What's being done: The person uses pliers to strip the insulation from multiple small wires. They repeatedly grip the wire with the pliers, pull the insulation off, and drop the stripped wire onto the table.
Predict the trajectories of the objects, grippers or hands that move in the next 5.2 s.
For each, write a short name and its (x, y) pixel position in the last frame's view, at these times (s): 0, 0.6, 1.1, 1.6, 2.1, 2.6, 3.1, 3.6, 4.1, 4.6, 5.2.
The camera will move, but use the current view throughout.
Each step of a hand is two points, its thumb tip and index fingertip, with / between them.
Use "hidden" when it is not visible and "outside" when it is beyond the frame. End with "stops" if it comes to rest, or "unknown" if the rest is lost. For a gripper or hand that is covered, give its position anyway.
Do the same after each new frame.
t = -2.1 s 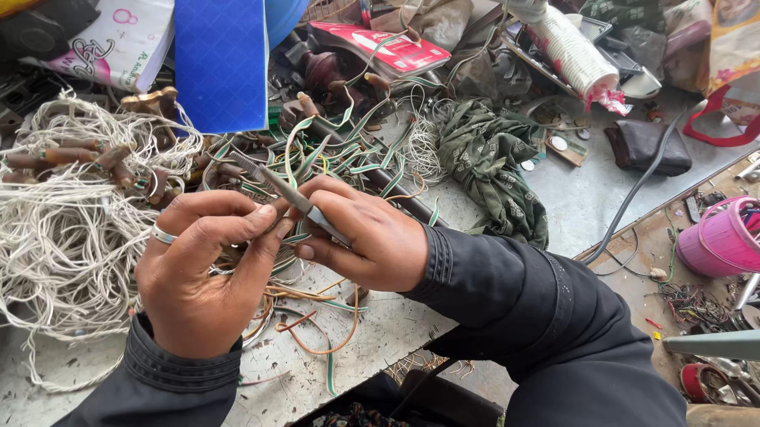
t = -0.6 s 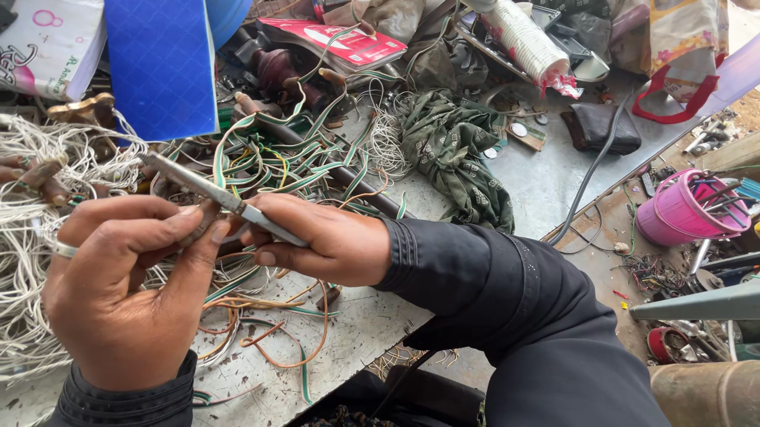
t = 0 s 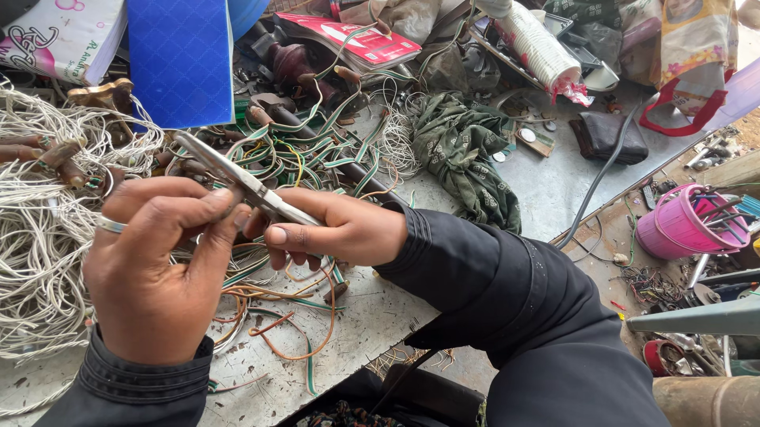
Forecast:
metal long-nose pliers: (261, 192) (267, 200) (274, 198) (271, 201) (264, 205) (268, 200) (255, 196) (250, 205) (247, 201) (247, 205) (232, 215)
brown connector with striped wire: (228, 204) (233, 212) (244, 207) (243, 209) (234, 214) (239, 209) (227, 208) (210, 218) (195, 212) (194, 213) hidden
left hand: (238, 209)/(218, 201) (252, 213)/(243, 212) (252, 216)/(258, 232) (250, 222)/(267, 228) (254, 223)/(218, 240) (262, 212)/(243, 214) (241, 214)/(249, 223) (226, 224)/(227, 232) (207, 224)/(216, 232) (205, 224)/(212, 217) (164, 228)/(185, 240)
right hand: (276, 232)/(259, 231) (275, 240)/(287, 215) (290, 236)/(287, 242) (291, 241)/(283, 254) (282, 252)/(257, 186) (287, 244)/(267, 178) (287, 226)/(256, 173) (290, 231)/(263, 177) (276, 247)/(256, 185) (287, 247)/(256, 189) (257, 258)/(235, 202)

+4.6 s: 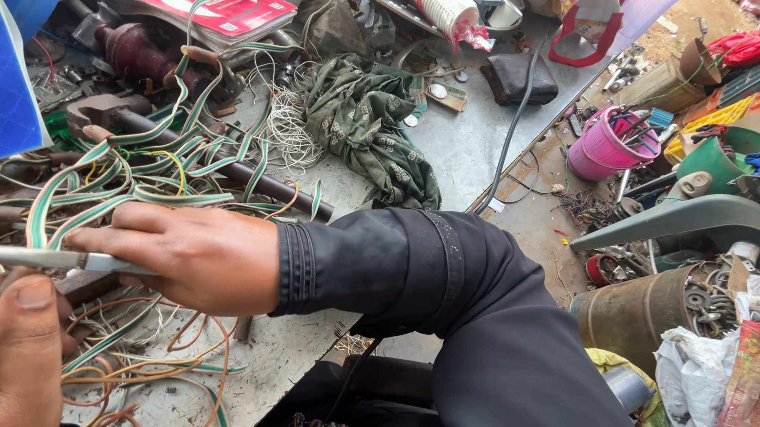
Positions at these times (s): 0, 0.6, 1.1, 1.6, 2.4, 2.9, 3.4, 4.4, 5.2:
metal long-nose pliers: (69, 259) (46, 278) (33, 284) (51, 267) (70, 241) (73, 289) (74, 272) (82, 268) (104, 252)
brown connector with striped wire: (21, 276) hidden hidden hidden outside outside (12, 276) (18, 281) (19, 277)
left hand: (33, 289)/(61, 270) outside/(42, 303) (21, 294)/(53, 294) outside/(30, 313) outside outside outside/(3, 297) (24, 295)/(17, 289) (39, 288)/(18, 295)
right hand: (151, 292)/(75, 237) (109, 318)/(41, 262) (83, 340)/(48, 280) (88, 314)/(65, 287) (95, 295)/(28, 281) (105, 338)/(44, 304) (108, 323)/(61, 299) (105, 328)/(63, 297) (100, 321)/(114, 289)

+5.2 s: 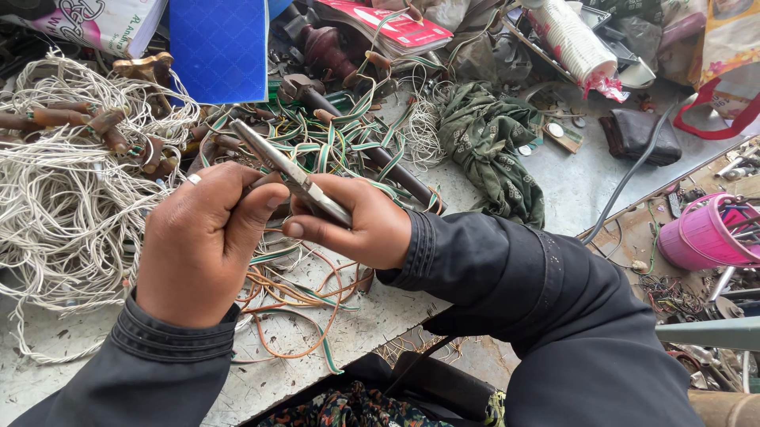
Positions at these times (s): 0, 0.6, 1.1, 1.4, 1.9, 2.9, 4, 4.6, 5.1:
metal long-nose pliers: (302, 185) (373, 72) (390, 64) (377, 70) (332, 106) (295, 176) (295, 182) stops
brown connector with striped wire: (266, 183) (87, 125) (74, 144) stops
brown connector with striped wire: hidden hidden hidden hidden hidden (196, 145) (261, 179) (262, 174) (271, 180)
left hand: (281, 192)/(260, 195) (91, 127)/(121, 146) (205, 156)/(182, 122) (273, 189)/(278, 153) (284, 200)/(272, 159) (213, 158)/(198, 119) (269, 193)/(258, 167) (265, 189)/(256, 173) (272, 198)/(258, 186)
right hand: (289, 233)/(295, 215) (371, 88)/(345, 123) (375, 98)/(347, 56) (365, 103)/(341, 67) (328, 138)/(297, 114) (295, 202)/(274, 178) (296, 220)/(284, 191) (297, 220)/(272, 200) (301, 218)/(284, 189)

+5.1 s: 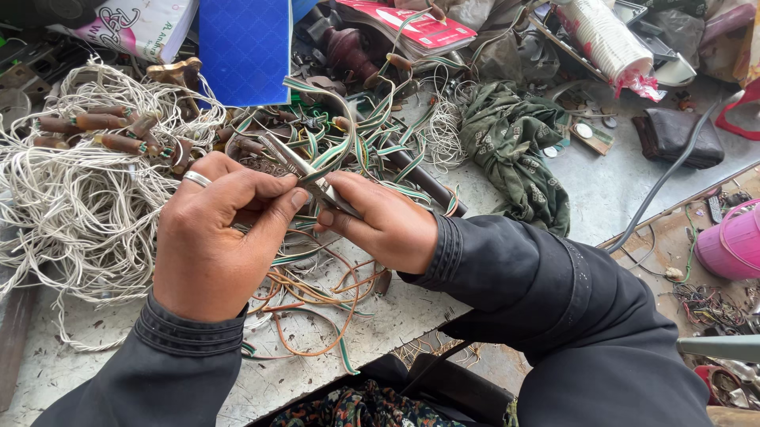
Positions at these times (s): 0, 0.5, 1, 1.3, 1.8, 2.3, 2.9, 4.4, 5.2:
metal long-nose pliers: (318, 185) (314, 184) (306, 180) (310, 181) (319, 179) (318, 179) (317, 182) (317, 178) (320, 146)
brown connector with striped wire: (297, 183) (299, 186) (290, 184) (226, 149) (268, 160) (284, 188) (296, 196) (306, 181) (298, 174)
left hand: (298, 201)/(285, 189) (298, 202)/(285, 186) (290, 199)/(277, 183) (236, 156)/(206, 138) (268, 173)/(253, 167) (295, 200)/(274, 178) (305, 206)/(291, 191) (306, 195)/(290, 166) (314, 195)/(292, 185)
right hand: (325, 220)/(310, 191) (318, 226)/(305, 180) (318, 220)/(303, 177) (315, 220)/(301, 177) (320, 214)/(304, 173) (321, 213)/(304, 173) (317, 219)/(310, 190) (326, 195)/(328, 170) (324, 171)/(324, 162)

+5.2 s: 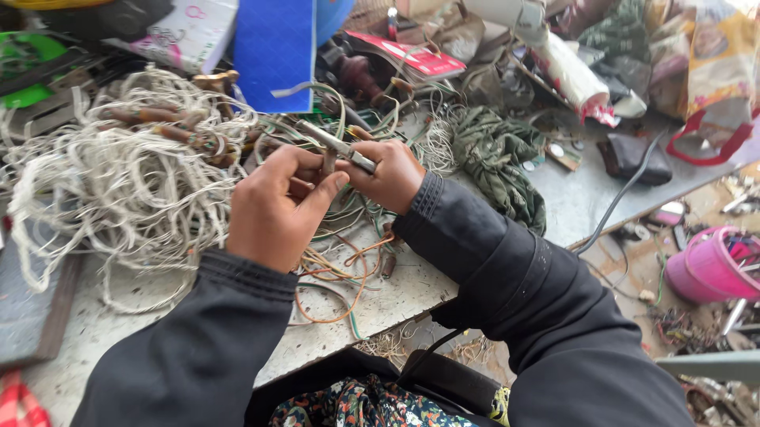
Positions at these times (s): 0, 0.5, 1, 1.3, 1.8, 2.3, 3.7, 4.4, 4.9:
metal long-nose pliers: (342, 148) (329, 124) (315, 161) (325, 157) (329, 157) (328, 155) (329, 155) (384, 89) (325, 147)
brown connector with striped wire: (329, 161) (273, 124) (245, 101) (290, 128) (305, 147) (310, 149) (300, 147) (211, 122) hidden
left hand: (341, 179)/(323, 171) (271, 135)/(271, 124) (247, 114)/(233, 94) (288, 141)/(285, 121) (305, 156)/(297, 140) (310, 160)/(304, 146) (288, 144)/(306, 149) (228, 129)/(216, 104) (292, 171)/(310, 148)
right hand: (345, 169)/(345, 162) (325, 148)/(309, 173) (323, 193)/(290, 157) (324, 182)/(296, 146) (327, 180)/(300, 155) (325, 181)/(310, 142) (309, 197)/(330, 190) (373, 111)/(358, 80) (329, 170)/(318, 159)

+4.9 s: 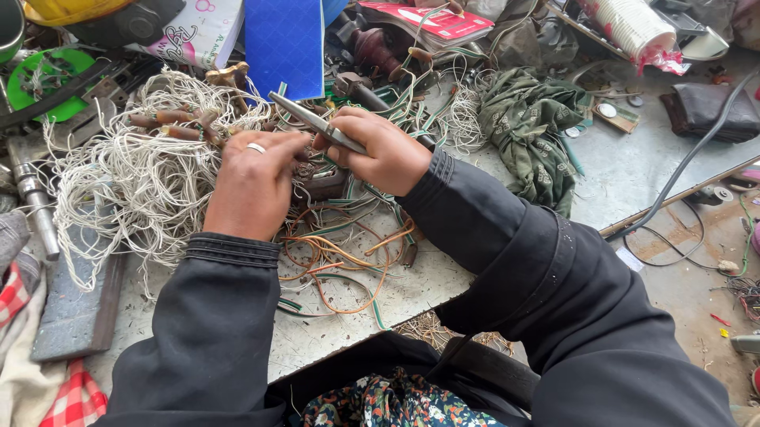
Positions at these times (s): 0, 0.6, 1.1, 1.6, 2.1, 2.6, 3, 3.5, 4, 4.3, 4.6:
metal long-nose pliers: (327, 129) (324, 137) (329, 153) (332, 152) (330, 154) (331, 145) (328, 147) (332, 146) (333, 155) (345, 117) (345, 119)
brown connector with striped wire: hidden (243, 111) (272, 117) (310, 138) (322, 145) (321, 141) (318, 151) (313, 148) (310, 147) (293, 133) (280, 132)
left hand: (293, 157)/(308, 132) (242, 117)/(236, 113) (263, 123)/(258, 114) (310, 150)/(306, 138) (322, 161)/(317, 145) (322, 159)/(315, 150) (327, 157)/(312, 146) (318, 159)/(316, 155) (307, 154)/(316, 163) (282, 142)/(300, 141) (256, 127)/(272, 128)
right hand: (332, 154)/(320, 143) (324, 169)/(304, 146) (324, 174)/(324, 171) (328, 174)/(329, 159) (331, 172)/(337, 160) (327, 176)/(321, 146) (323, 173)/(322, 155) (323, 191)/(324, 156) (321, 206)/(319, 186) (340, 161)/(338, 156) (340, 138)/(308, 119)

